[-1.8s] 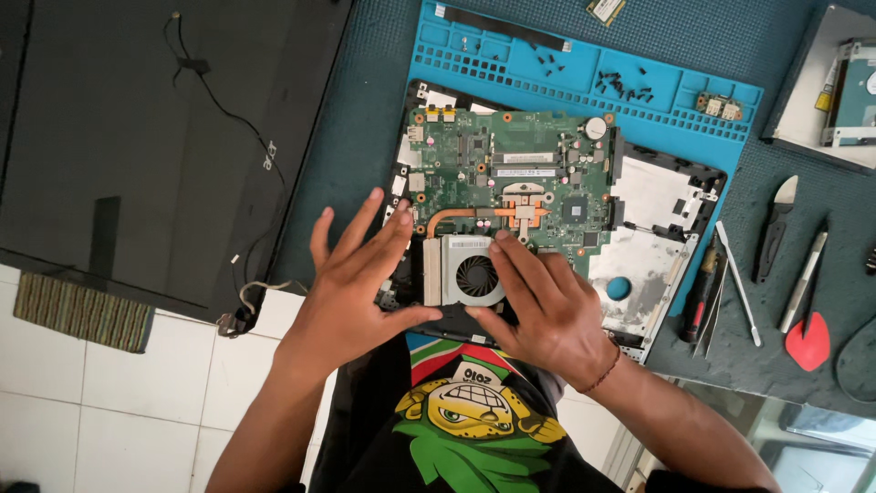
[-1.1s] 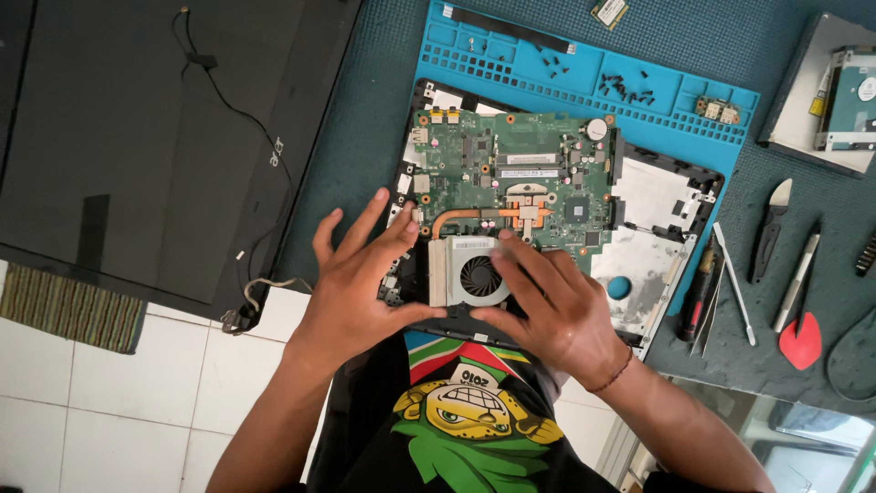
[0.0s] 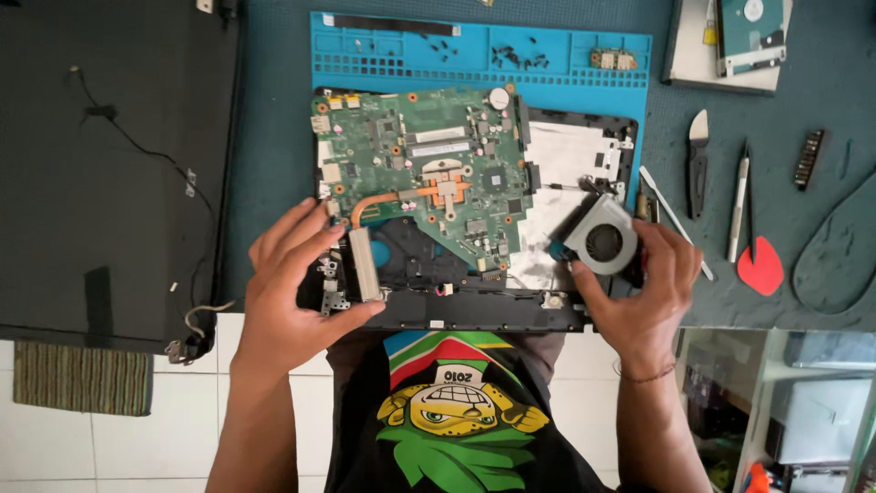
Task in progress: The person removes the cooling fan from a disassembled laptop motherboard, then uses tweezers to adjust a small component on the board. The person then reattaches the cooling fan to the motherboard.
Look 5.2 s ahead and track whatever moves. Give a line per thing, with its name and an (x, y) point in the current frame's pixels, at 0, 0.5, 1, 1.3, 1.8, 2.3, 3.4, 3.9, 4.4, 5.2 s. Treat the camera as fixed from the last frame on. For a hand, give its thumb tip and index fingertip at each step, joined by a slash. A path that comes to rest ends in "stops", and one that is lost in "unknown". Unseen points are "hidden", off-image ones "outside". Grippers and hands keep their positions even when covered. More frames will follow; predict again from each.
silver cooling fan: (602, 238) (597, 237) (611, 239) (620, 241) (636, 243) (636, 243) (587, 299) (585, 292) (585, 287) (589, 358)
green laptop motherboard with copper heat pipe: (427, 166) (426, 165) (445, 165) (450, 165) (432, 172) stops
left hand: (379, 304)/(342, 231) (383, 302)/(340, 230) (389, 304)/(345, 233) (381, 299)/(332, 211) (362, 272)/(331, 180) (377, 277)/(339, 188) (553, 349)/(519, 224) (507, 290)/(514, 271) (497, 281)/(499, 273) (512, 306)/(522, 304)
right hand: (579, 260)/(637, 226) (556, 228)/(610, 173) (515, 190)/(551, 149) (527, 195)/(565, 156) (492, 195)/(538, 202) (561, 267)/(636, 185) (551, 342)/(605, 237) (616, 263)/(560, 275) (612, 256)/(567, 273) (593, 407)/(558, 296)

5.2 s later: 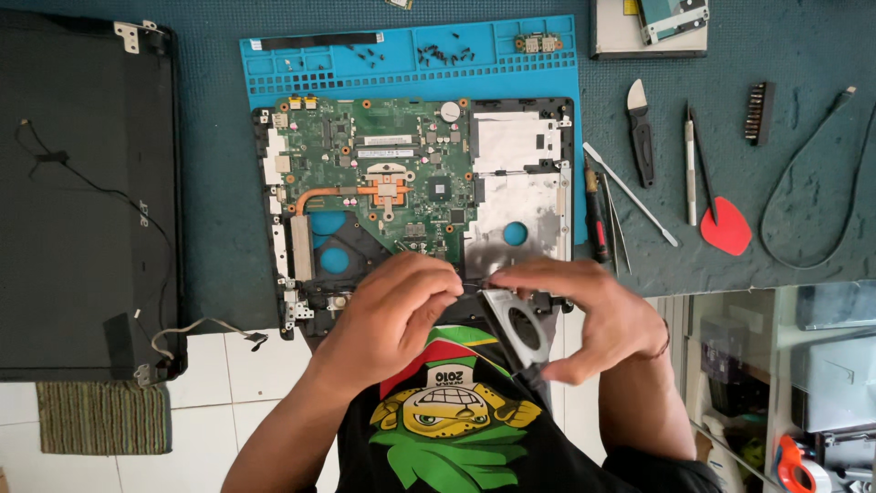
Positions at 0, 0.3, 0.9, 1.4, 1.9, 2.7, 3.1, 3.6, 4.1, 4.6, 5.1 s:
silver cooling fan: (519, 330) (510, 303) (532, 253) (522, 245) (509, 250) (485, 258) stops
green laptop motherboard with copper heat pipe: (374, 170) (374, 170) (374, 170) (374, 170) (371, 172) (346, 154) (359, 166) (350, 169) stops
left hand: (453, 291)/(463, 288) (450, 294)/(453, 261) (376, 270)/(382, 269) (283, 252)/(271, 242) (331, 282)/(281, 229) (291, 283)/(228, 230) (293, 280)/(257, 237) (298, 277)/(272, 240) (294, 279)/(273, 245) (287, 281)/(275, 246) (301, 280)/(282, 243)
right hand: (543, 381)/(500, 277) (508, 342)/(504, 258) (539, 280)/(531, 215) (543, 274)/(514, 205) (450, 209)/(491, 146) (431, 200)/(467, 148) (441, 207)/(476, 164) (472, 201)/(497, 200) (323, 349)/(324, 322) (321, 248)/(300, 231) (323, 249)/(302, 238)

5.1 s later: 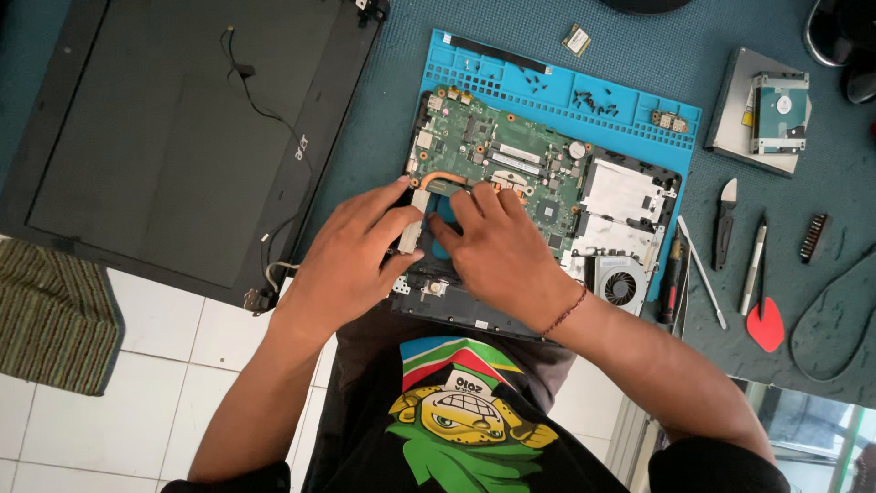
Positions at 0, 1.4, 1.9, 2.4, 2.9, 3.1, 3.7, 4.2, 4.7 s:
silver cooling fan: (619, 283) (619, 283) (619, 283) (619, 283) (619, 283) (623, 283) (634, 282) (652, 289) (654, 292)
left hand: (418, 254)/(421, 215) (419, 249)/(423, 209) (417, 245)/(423, 208) (409, 247)/(418, 210) (407, 243)/(418, 207) (406, 240)/(418, 210) (438, 248)/(427, 201) (603, 325)/(626, 268) (607, 333)/(638, 270)
right hand: (450, 231)/(431, 216) (441, 227)/(442, 219) (442, 203)/(432, 192) (466, 216)/(438, 197) (491, 248)/(483, 233) (549, 251)/(547, 223) (612, 351)/(647, 274) (629, 328)/(647, 261) (641, 325)/(645, 259)

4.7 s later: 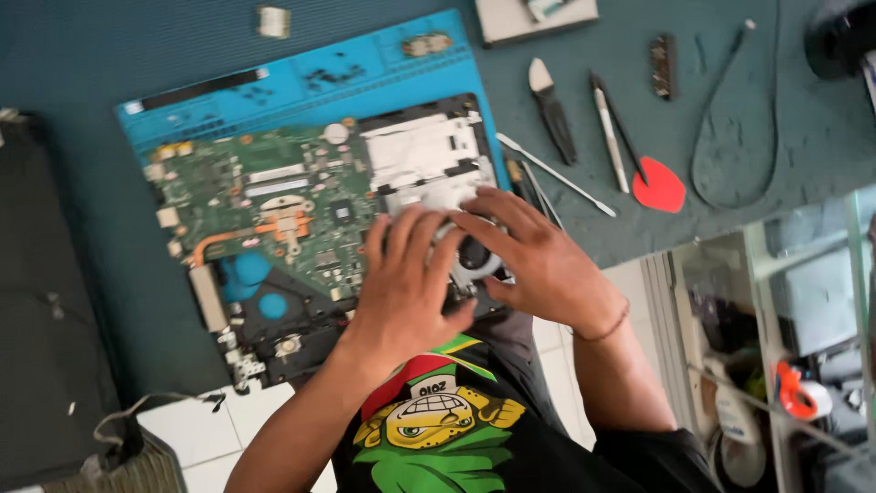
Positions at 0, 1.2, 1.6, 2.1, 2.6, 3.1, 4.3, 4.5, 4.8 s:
silver cooling fan: (471, 249) (236, 321) (221, 323) (209, 332) (225, 323) (214, 326) (207, 320) (210, 318) (215, 319)
left hand: (473, 299)/(459, 228) (237, 316)/(185, 298) (236, 319)/(186, 311) (206, 325)/(186, 311) (210, 327)/(198, 317) (208, 325)/(186, 328) (215, 328)/(193, 343) (215, 330)/(190, 345) (227, 333)/(184, 313)
right hand: (499, 274)/(454, 216) (294, 326)/(249, 265) (281, 327)/(235, 273) (271, 334)/(231, 293) (278, 330)/(264, 306) (268, 328)/(243, 299) (258, 331)/(244, 296) (261, 330)/(250, 295) (260, 335)/(262, 304)

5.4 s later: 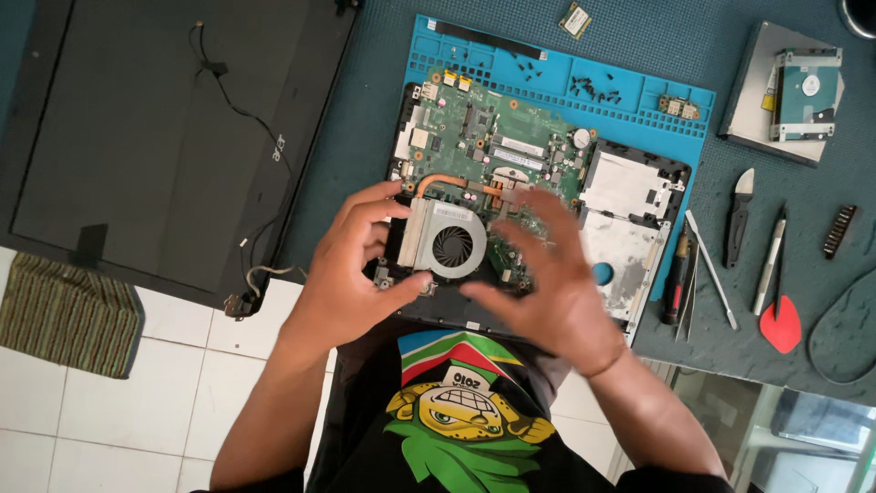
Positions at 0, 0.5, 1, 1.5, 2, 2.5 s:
left hand: (425, 277)/(404, 216) (422, 280)/(412, 219) (418, 282)/(403, 231) (419, 280)/(407, 227) (433, 275)/(418, 201) (450, 267)/(410, 198)
right hand: (456, 277)/(494, 226) (583, 237)/(603, 209) (576, 229)/(592, 207) (576, 223)/(589, 208) (575, 224)/(591, 202) (579, 185)/(600, 154)

